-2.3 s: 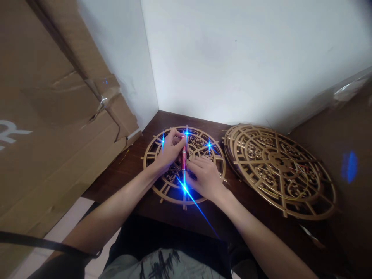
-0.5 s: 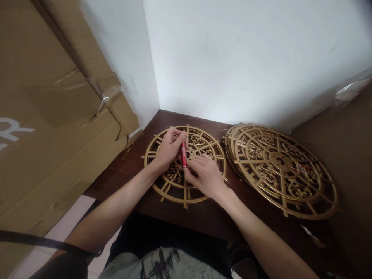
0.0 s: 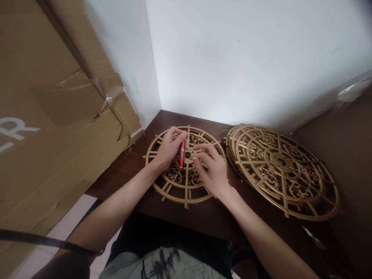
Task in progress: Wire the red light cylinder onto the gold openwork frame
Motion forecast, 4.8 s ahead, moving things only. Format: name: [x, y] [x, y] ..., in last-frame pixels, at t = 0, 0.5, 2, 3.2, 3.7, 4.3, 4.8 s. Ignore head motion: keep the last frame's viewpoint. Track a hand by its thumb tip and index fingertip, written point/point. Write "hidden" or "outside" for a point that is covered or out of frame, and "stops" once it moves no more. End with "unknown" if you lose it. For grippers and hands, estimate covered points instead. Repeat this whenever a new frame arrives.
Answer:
red cylinder: [182, 154] [180, 161] [174, 154] [175, 151] [173, 150] [173, 151] [167, 139]
left hand: [188, 133]/[183, 137] [195, 138]/[193, 140] [188, 134]/[187, 135] [187, 132]/[185, 135] [183, 130]/[181, 133] [182, 132]/[180, 134] [178, 128]/[176, 134]
right hand: [196, 159]/[191, 161] [201, 150]/[195, 155] [195, 161]/[189, 157] [197, 156]/[191, 155] [200, 152]/[195, 151] stops

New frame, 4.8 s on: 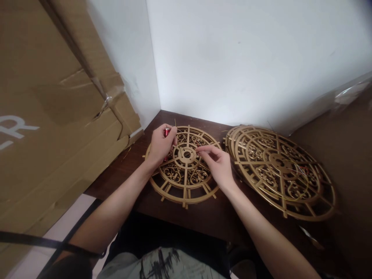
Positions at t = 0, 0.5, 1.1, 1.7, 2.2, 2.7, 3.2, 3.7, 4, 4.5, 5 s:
red cylinder: [166, 139] [167, 136] [172, 140] [163, 133] [173, 149] [180, 148] [180, 152] [181, 159] [181, 160] [181, 159] [181, 156]
left hand: [178, 128]/[176, 134] [173, 135]/[167, 141] [181, 137]/[174, 143] [173, 123]/[174, 124] [190, 144]/[187, 145] [198, 148]/[198, 138] [200, 149]/[197, 145] [201, 155]/[199, 153] [200, 154]/[199, 153] [202, 155]/[198, 153] [200, 147]/[196, 149]
right hand: [201, 152]/[196, 150] [201, 153]/[195, 151] [201, 153]/[195, 152] [201, 153]/[195, 152] [202, 153]/[196, 150] [201, 152]/[197, 150] [204, 151]/[201, 148] [204, 151]/[200, 149] [205, 150]/[202, 147] [201, 152]/[199, 150] [204, 148]/[204, 149]

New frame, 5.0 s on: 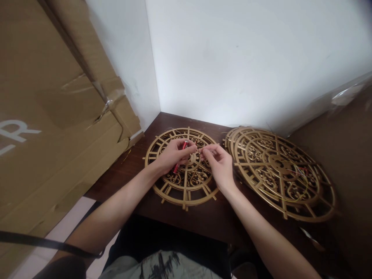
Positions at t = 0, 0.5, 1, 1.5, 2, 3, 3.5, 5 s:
red cylinder: [181, 157] [183, 154] [182, 152] [181, 155] [184, 149] [179, 166] [179, 168] [185, 166]
left hand: [199, 149]/[196, 151] [203, 152]/[197, 152] [200, 149]/[196, 149] [200, 149]/[196, 149] [189, 137]/[184, 130] [201, 152]/[200, 147] stops

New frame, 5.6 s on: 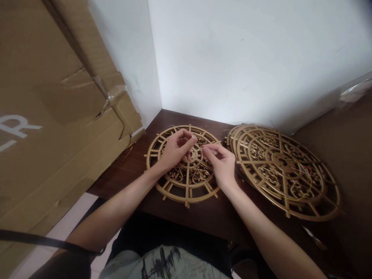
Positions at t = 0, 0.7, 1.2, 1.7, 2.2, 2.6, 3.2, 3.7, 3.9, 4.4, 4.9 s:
red cylinder: [188, 155] [186, 164] [189, 162] [189, 163] [189, 162] [189, 161] [185, 156] [186, 155] [186, 155] [187, 158] [187, 158]
left hand: [199, 140]/[194, 141] [204, 149]/[203, 144] [204, 151]/[205, 144] [204, 152]/[204, 144] [204, 152]/[202, 147] [201, 147]/[197, 144] [192, 138]/[187, 140] [191, 137]/[185, 138] [191, 137]/[185, 138] [191, 138]/[185, 138] [188, 138]/[183, 138]
right hand: [204, 149]/[203, 148] [206, 147]/[205, 147] [205, 148]/[204, 147] [204, 149]/[203, 147] [204, 149]/[203, 147] [205, 148]/[204, 145] [191, 170]/[188, 172] [189, 171]/[188, 173] [189, 170]/[188, 173] [191, 170]/[195, 177] [191, 169]/[196, 176]

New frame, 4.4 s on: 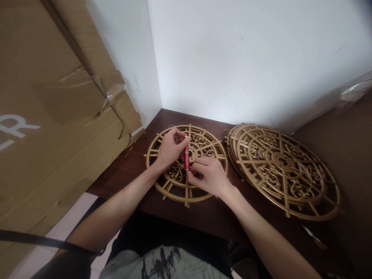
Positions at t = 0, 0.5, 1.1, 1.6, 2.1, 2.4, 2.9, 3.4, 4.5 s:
red cylinder: [187, 157] [186, 158] [187, 158] [186, 157] [187, 157] [186, 156] [184, 155] [180, 162] [175, 168]
left hand: [191, 138]/[184, 138] [188, 138]/[183, 138] [187, 137]/[182, 137] [190, 138]/[183, 137] [191, 138]/[184, 137] [190, 137]/[183, 136] [189, 135]/[184, 137] [198, 143]/[194, 143] [204, 157]/[206, 159]
right hand: [191, 170]/[195, 177] [190, 169]/[195, 176] [191, 169]/[196, 176] [190, 169]/[195, 176] [190, 169]/[195, 176] [190, 169]/[196, 176] [193, 165]/[190, 168] [203, 153]/[196, 151] [206, 150]/[201, 147]

